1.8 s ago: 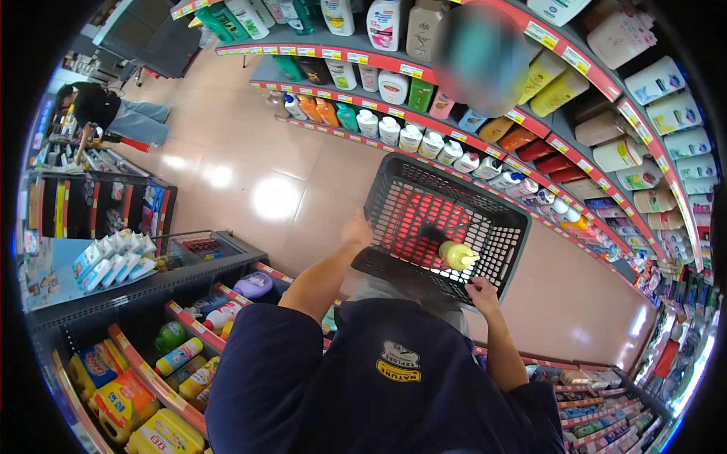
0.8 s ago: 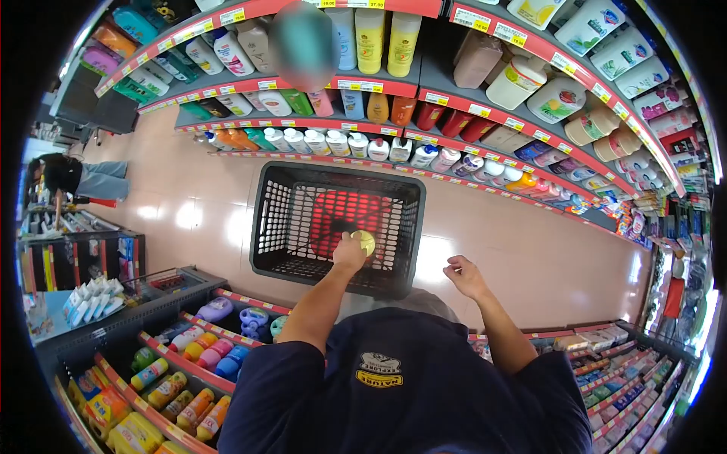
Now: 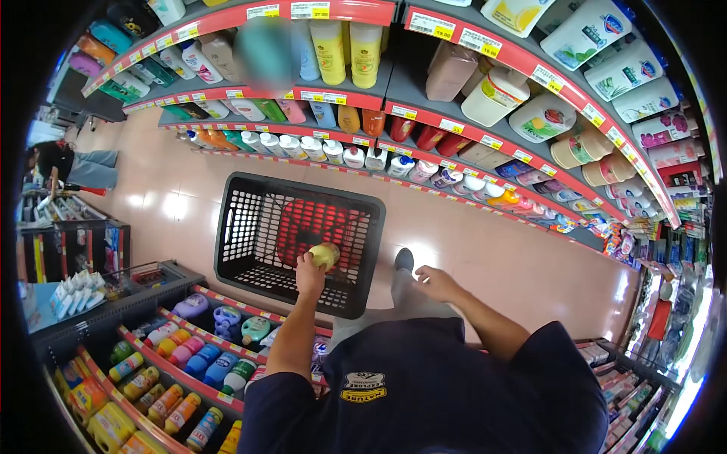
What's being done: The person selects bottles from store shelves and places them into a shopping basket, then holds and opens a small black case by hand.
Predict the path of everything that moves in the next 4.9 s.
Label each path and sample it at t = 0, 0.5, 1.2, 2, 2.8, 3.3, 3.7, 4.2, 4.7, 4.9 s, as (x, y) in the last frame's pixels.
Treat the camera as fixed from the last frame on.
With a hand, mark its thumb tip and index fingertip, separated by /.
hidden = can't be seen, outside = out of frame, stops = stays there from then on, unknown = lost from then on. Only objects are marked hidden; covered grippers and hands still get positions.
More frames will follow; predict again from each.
yellow pump bottle: (324, 255) (323, 258) (332, 278) (371, 267) (335, 280) (353, 239) (399, 150) (408, 89) (406, 64) (408, 58)
left hand: (323, 265)/(311, 255) (319, 268)/(309, 259) (321, 300)/(315, 280) (322, 296)/(322, 270) (330, 326)/(332, 283) (327, 292)/(363, 256) (329, 248)/(329, 233) (302, 302)/(306, 296) (300, 312)/(303, 305) (299, 318)/(303, 312)
right hand: (413, 286)/(416, 276) (423, 276)/(425, 265) (343, 304)/(338, 249) (370, 290)/(372, 254) (329, 325)/(334, 266) (357, 276)/(344, 231) (387, 174)/(396, 142) (392, 101)/(415, 86) (386, 75)/(419, 63) (388, 68)/(420, 59)

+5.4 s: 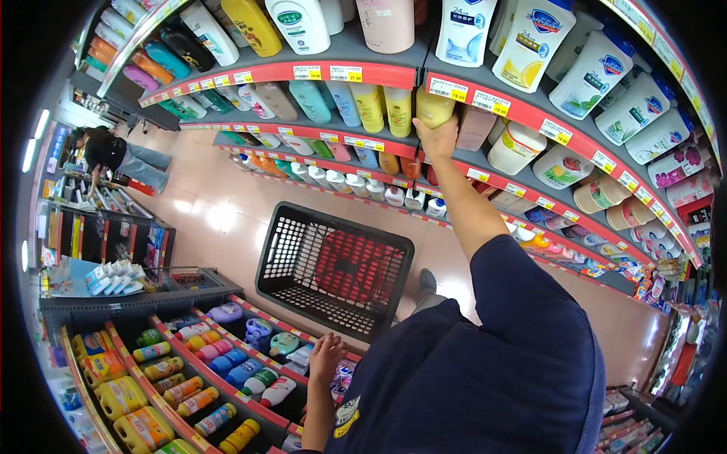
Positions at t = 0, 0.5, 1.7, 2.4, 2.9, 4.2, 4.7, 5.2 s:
dusty pink bottle: (475, 128) (475, 128) (469, 122) (386, 248) (311, 275) (306, 263) stops
white bottle with yellow label: (516, 149) (516, 149) (516, 149) (516, 149) (516, 149) (515, 149) (509, 154) (372, 286)
left hand: (327, 337)/(331, 335) (330, 337)/(334, 334) (345, 310)/(346, 307) (393, 275)/(382, 233) (318, 276)/(307, 269) (328, 293)/(314, 287) (334, 280)/(322, 268) (357, 310)/(344, 279)
right hand: (416, 121)/(445, 114) (418, 111)/(445, 105) (457, 125)/(492, 112) (388, 271)/(394, 233) (363, 313)/(361, 290) (519, 151)/(546, 131) (506, 169)/(528, 147) (366, 304)/(357, 278)

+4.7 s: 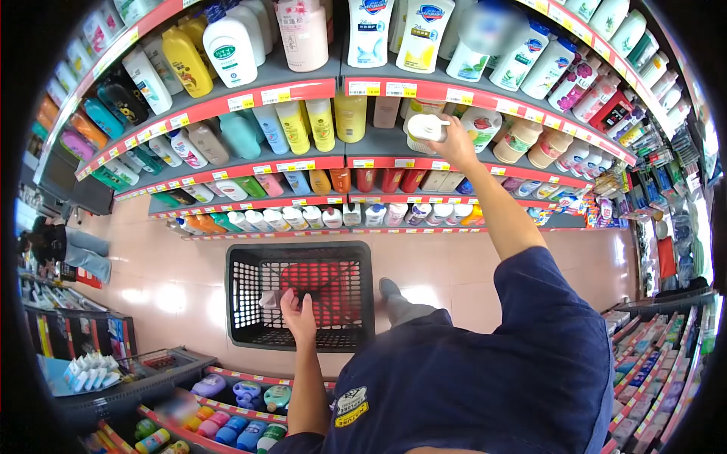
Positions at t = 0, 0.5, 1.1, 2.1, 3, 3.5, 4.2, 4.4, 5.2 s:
white bottle with yellow label: (426, 131) (345, 285) (297, 280) stops
white bottle with green fruit label: (482, 128) (482, 128) (482, 128) (482, 128) (475, 132) (476, 133) (425, 210) (383, 259) (323, 285)
left hand: (307, 297)/(291, 290) (341, 310)/(318, 284) (300, 286)/(286, 286) (300, 288)/(277, 287) (364, 276)/(356, 270) (407, 237)/(393, 226) (413, 240)/(398, 204) (381, 284)/(360, 259) (324, 296)/(306, 289)
right hand: (427, 141)/(440, 118) (347, 300)/(330, 277) (345, 297)/(332, 271) (415, 288)/(412, 271) (496, 125)/(498, 118) (495, 137)/(494, 125) (435, 207)/(430, 196) (393, 253)/(384, 245) (333, 275)/(322, 268)

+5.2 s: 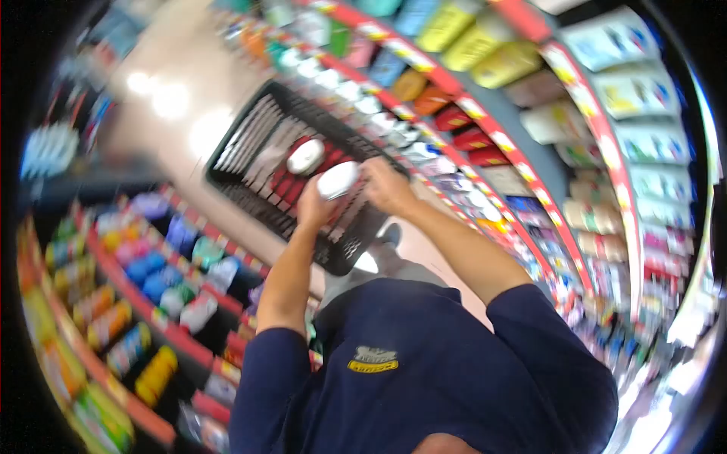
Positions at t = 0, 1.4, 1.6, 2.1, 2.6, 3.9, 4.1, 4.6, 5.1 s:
beige pump bottle with green label: (593, 218) (593, 218) (589, 218) (594, 222) (477, 227) (276, 187) (274, 186) (289, 186) (289, 185)
left hand: (337, 195)/(323, 175) (339, 216)/(326, 207) (367, 216)/(358, 202) (491, 225)/(491, 202) (479, 254)/(483, 210) (291, 187)/(278, 176) (293, 186)/(283, 177) (336, 211)/(328, 200) (454, 217)/(449, 204)
right hand: (368, 184)/(363, 168) (606, 237)/(612, 236) (604, 231)/(605, 226) (600, 238)/(608, 232) (497, 230)/(500, 219) (298, 179)/(299, 178) (301, 197)/(305, 182) (537, 225)/(544, 219) (611, 256)/(614, 254)

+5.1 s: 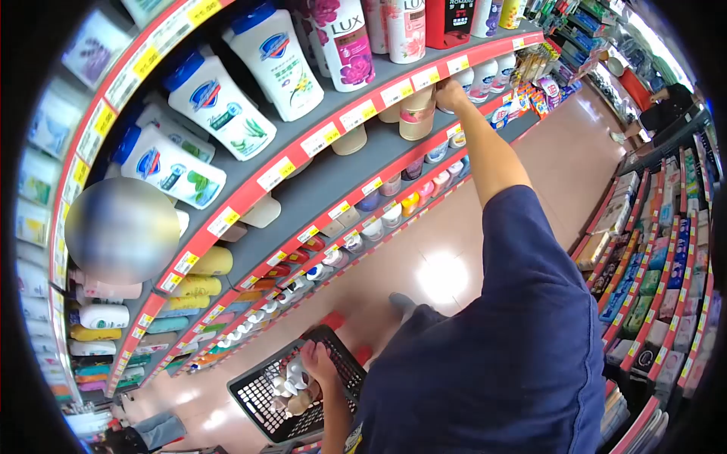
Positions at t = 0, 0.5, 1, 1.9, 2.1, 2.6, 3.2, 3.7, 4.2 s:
beige pump bottle with pink label: (417, 115) (419, 112) (413, 141) (330, 364) (322, 394) (317, 402) (308, 365) stops
left hand: (319, 346)/(310, 343) (331, 276)/(319, 268) (370, 242)/(347, 221) (340, 380)/(301, 374) (333, 405)/(299, 407) (322, 413)/(297, 416) (311, 371)/(296, 374) (316, 371)/(296, 379) (333, 389)/(316, 391)
right hand: (434, 90)/(434, 82) (433, 101)/(428, 90) (429, 135)/(430, 124) (323, 356)/(313, 357) (310, 390)/(304, 391) (312, 398)/(302, 398) (448, 326)/(453, 325) (430, 334)/(432, 333) (413, 344)/(411, 347)

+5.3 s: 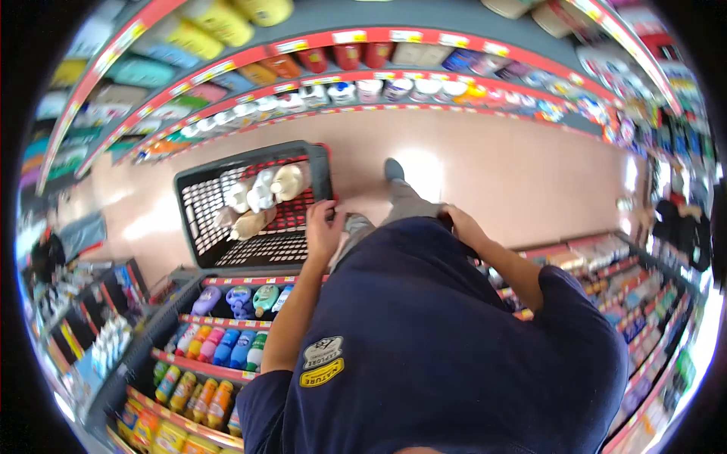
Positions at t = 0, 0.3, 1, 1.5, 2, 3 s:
small black case with strap: (445, 220) (485, 211) (460, 170) (439, 169) (401, 187) (468, 228)
left hand: (343, 212)/(332, 202) (345, 207)/(337, 198) (434, 190)/(422, 127) (419, 171)/(410, 134) (393, 169)/(400, 139) (316, 183)/(338, 189)
right hand: (449, 222)/(443, 212) (497, 224)/(494, 195) (490, 211)/(489, 139) (472, 205)/(470, 135) (453, 190)/(445, 141) (479, 241)/(480, 220)

